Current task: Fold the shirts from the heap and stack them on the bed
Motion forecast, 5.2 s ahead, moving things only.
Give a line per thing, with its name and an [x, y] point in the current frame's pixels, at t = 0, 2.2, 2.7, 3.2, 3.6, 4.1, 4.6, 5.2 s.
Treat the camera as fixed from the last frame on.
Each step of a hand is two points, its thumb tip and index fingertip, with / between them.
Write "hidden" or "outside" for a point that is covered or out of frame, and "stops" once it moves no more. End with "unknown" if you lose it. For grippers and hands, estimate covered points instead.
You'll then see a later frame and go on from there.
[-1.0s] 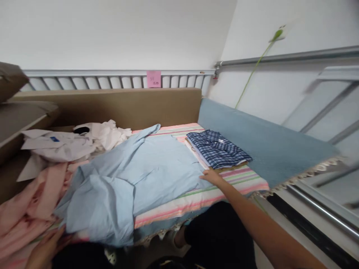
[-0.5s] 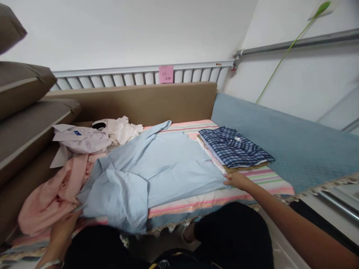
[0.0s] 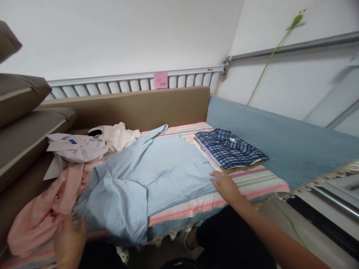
light blue shirt: [149, 179] [158, 180] [157, 178] [149, 176] [147, 176] [147, 181] [149, 179] [150, 177]
right hand: [211, 180]/[208, 176] [172, 242]/[167, 237] [154, 194]/[149, 194] [184, 170]/[172, 170] [183, 161]/[169, 158] [196, 166]/[193, 170] [182, 162]/[186, 165] [194, 169]/[196, 171]

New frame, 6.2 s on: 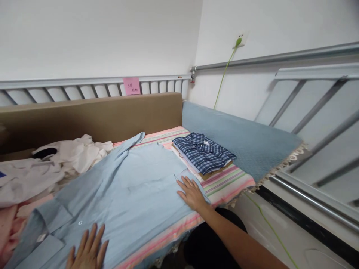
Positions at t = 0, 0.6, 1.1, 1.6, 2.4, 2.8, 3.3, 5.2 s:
light blue shirt: [123, 205] [135, 196] [135, 196] [138, 189] [137, 190] [144, 186] [143, 189] [141, 207]
right hand: [178, 191]/[177, 181] [179, 193]/[177, 183] [178, 185]/[177, 178] [165, 155]/[167, 149] [163, 150]/[164, 149] [163, 150]/[163, 149] [160, 149]/[161, 148] [168, 168]/[165, 166]

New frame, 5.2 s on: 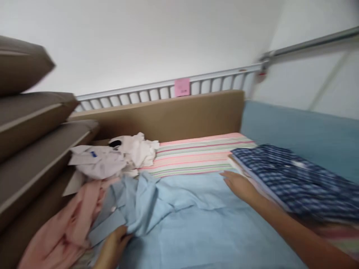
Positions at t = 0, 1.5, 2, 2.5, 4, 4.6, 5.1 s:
light blue shirt: [188, 220] [185, 221] [189, 222] [184, 223] [181, 219] [188, 223] [191, 227]
left hand: [132, 236]/[132, 239] [123, 177]/[124, 177] [124, 176]/[122, 177] [123, 173]/[122, 175] [114, 182]/[113, 184] [115, 179]/[115, 181] [132, 182]/[131, 175]
right hand: [225, 184]/[219, 181] [192, 239]/[186, 244] unknown

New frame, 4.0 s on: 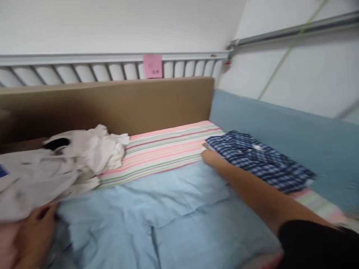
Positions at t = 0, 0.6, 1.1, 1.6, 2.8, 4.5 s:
light blue shirt: [160, 220] [168, 222] [171, 225] [171, 225] [163, 221] [156, 226]
left hand: [57, 206]/[56, 208] [57, 202]/[59, 204] [87, 202]/[86, 191] [115, 209]/[112, 196] outside unknown
right hand: [199, 157]/[201, 155] [206, 156]/[207, 159] [190, 166]/[187, 161] [191, 173]/[191, 164] outside [203, 168]/[198, 159]

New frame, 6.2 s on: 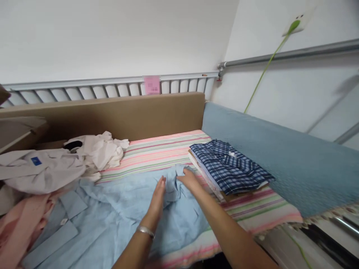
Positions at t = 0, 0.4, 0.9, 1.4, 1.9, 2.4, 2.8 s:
light blue shirt: [123, 220] [104, 223] [109, 230] [105, 230] [109, 229] [115, 226] [109, 229]
left hand: [162, 181]/[164, 176] [130, 194]/[142, 195] [131, 203]/[127, 193] [159, 211]/[158, 197] [158, 212]/[159, 197] [168, 241]/[169, 222] [166, 222]/[167, 206]
right hand: [178, 177]/[176, 174] [133, 207]/[132, 203] [169, 217]/[170, 200] [187, 247]/[180, 236] [188, 255]/[189, 263] [189, 255]/[181, 259] [180, 232]/[180, 238]

